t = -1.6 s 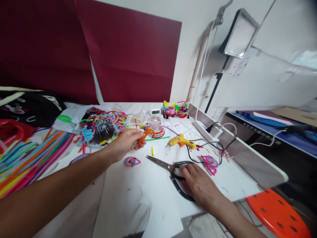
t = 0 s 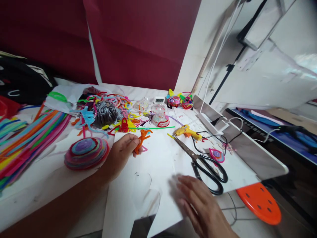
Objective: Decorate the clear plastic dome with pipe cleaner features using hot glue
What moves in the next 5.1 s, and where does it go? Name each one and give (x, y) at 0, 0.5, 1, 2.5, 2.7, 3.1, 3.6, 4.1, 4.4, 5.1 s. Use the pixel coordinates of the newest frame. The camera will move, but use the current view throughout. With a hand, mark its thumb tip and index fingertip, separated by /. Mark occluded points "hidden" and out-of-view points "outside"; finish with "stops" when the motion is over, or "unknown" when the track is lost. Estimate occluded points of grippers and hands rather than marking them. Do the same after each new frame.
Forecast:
looped orange pipe cleaner: (140, 142) (133, 136) (130, 134) (143, 146) (143, 149) (143, 149) (143, 141) (143, 142) (142, 144) (141, 146)
orange pipe cleaner strip: (145, 134) (136, 128) (134, 126) (147, 140) (149, 142) (147, 140) (146, 140) (150, 135) (147, 138) (147, 140)
small pink and purple pipe cleaner eye: (143, 149) (143, 149) (136, 147) (190, 142) stops
left hand: (139, 140)/(139, 145) (132, 134)/(133, 140) (131, 134)/(131, 138) (142, 144)/(142, 147) (144, 146)/(143, 150) (144, 146)/(144, 149) (143, 148)/(142, 150) (140, 142)/(138, 146) stops
right hand: (184, 198)/(176, 184) (159, 189)/(152, 176) (134, 151)/(139, 147) (150, 225)/(146, 194) (144, 218)/(143, 185) (144, 140)/(150, 133) (145, 141)/(146, 146) (150, 135)/(151, 140) (147, 138)/(149, 144) (147, 141)/(149, 146)

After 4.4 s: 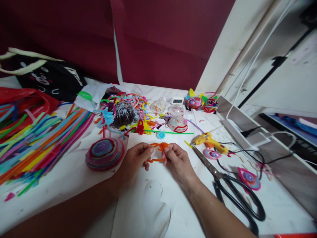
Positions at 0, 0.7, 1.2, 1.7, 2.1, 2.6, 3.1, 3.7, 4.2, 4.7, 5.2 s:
looped orange pipe cleaner: (158, 152) (157, 155) (157, 157) (156, 155) (154, 153) (157, 149) (153, 148) (150, 149) (154, 149) stops
orange pipe cleaner strip: (163, 147) (163, 150) (163, 152) (161, 151) (161, 149) (167, 144) (177, 136) (165, 145) (156, 156) (154, 159) (150, 162)
left hand: (155, 148)/(152, 152) (154, 148)/(153, 152) (154, 148)/(153, 154) (152, 147)/(151, 153) (150, 145)/(148, 150) (149, 146)/(148, 151) (147, 143)/(146, 146) (152, 150)/(153, 143) (154, 151)/(155, 155) (154, 150)/(152, 155) (153, 147)/(151, 151)
right hand: (164, 147)/(165, 154) (164, 151)/(165, 157) (163, 161)/(163, 157) (164, 154)/(164, 159) (164, 153)/(167, 158) (174, 146)/(175, 152) (178, 141)/(177, 146) (168, 148)/(167, 152) (160, 160)/(156, 159) (159, 163)/(156, 167) (151, 170)/(150, 169)

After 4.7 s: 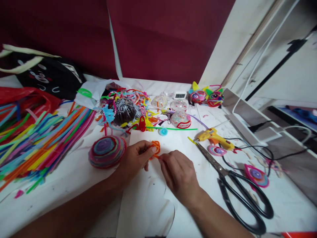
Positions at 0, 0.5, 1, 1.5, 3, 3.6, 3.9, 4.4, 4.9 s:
orange pipe cleaner strip: (157, 156) (152, 160) (161, 170) (161, 153) (171, 179) (180, 194) (173, 198) (168, 185) (172, 192)
left hand: (156, 147)/(155, 152) (155, 145)/(153, 149) (160, 152)/(158, 154) (158, 149)/(155, 153) (159, 156)/(157, 159) (160, 160)/(157, 167) (161, 161)/(153, 168) (159, 155)/(153, 162) (159, 161)/(152, 168)
right hand: (162, 161)/(159, 164) (153, 169)/(153, 167) (156, 159)/(156, 164) (163, 158)/(161, 161) (165, 158)/(163, 166) (168, 168)/(167, 176) (165, 175)/(166, 180) (162, 164)/(161, 169) (160, 164)/(161, 170)

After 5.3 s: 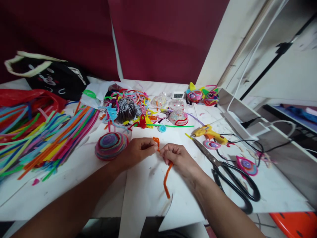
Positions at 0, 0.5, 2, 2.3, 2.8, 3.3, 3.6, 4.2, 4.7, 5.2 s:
orange pipe cleaner strip: (167, 174) (181, 164) (192, 148) (187, 149) (185, 145) (185, 137) (188, 134) (184, 146) (182, 136) (180, 134)
left hand: (157, 149)/(155, 154) (169, 147)/(166, 148) (181, 124)/(181, 126) (177, 127)/(176, 129) (175, 126)/(175, 129) (174, 122)/(175, 125) (173, 122)/(174, 125) (168, 126)/(170, 133) (165, 118)/(167, 122) (163, 125)/(165, 127)
right hand: (160, 153)/(161, 157) (172, 148)/(175, 152) (184, 127)/(183, 133) (183, 129)/(182, 133) (183, 130)/(180, 131) (187, 126)/(181, 131) (192, 128)/(185, 134) (182, 146)/(182, 151) (182, 135)/(176, 140) (181, 135)/(178, 139)

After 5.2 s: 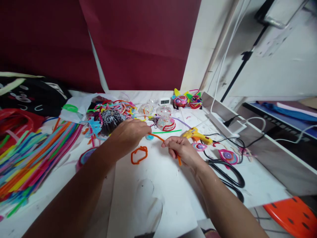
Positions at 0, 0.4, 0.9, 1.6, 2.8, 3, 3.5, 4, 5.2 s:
orange pipe cleaner strip: (164, 141) (163, 142) (159, 143) (161, 140) (158, 139) (156, 140) (155, 140) (153, 138) (151, 138)
left hand: (148, 134)/(150, 136) (154, 138)/(155, 142) (151, 138)/(151, 142) (153, 137)/(154, 140) (161, 126)/(157, 130) (155, 122)/(152, 129) (153, 122)/(149, 127) (147, 120)/(144, 124) (144, 117)/(141, 121)
right hand: (165, 143)/(163, 147) (162, 144)/(161, 148) (161, 146)/(161, 151) (165, 142)/(164, 145) (154, 149)/(159, 152) (155, 150)/(158, 152) (156, 148)/(158, 152) (158, 148)/(159, 151) (158, 153)/(159, 159)

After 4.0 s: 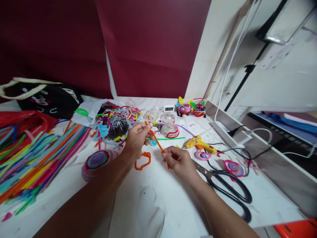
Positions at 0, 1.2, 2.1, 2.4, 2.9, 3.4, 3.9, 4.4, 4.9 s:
looped orange pipe cleaner: (143, 161) (143, 161) (143, 162) (151, 160) (158, 159) (161, 157) (151, 156) (127, 129) (116, 124)
orange pipe cleaner strip: (158, 144) (156, 144) (158, 146) (156, 162) (158, 163) (159, 163) (151, 161) (144, 150) (136, 143)
left hand: (154, 126)/(150, 130) (150, 123)/(148, 127) (144, 156)/(146, 159) (151, 152)/(153, 155) (156, 154)/(156, 156) (156, 158)/(154, 162) (146, 148)/(142, 152) (121, 128)/(119, 129) (109, 124)/(107, 124)
right hand: (163, 154)/(163, 158) (162, 159)/(163, 166) (162, 156)/(161, 156) (161, 154)/(159, 153) (160, 156)/(159, 152) (163, 158)/(162, 161) (158, 157)/(156, 156) (151, 161)/(151, 161) (141, 154)/(142, 156)

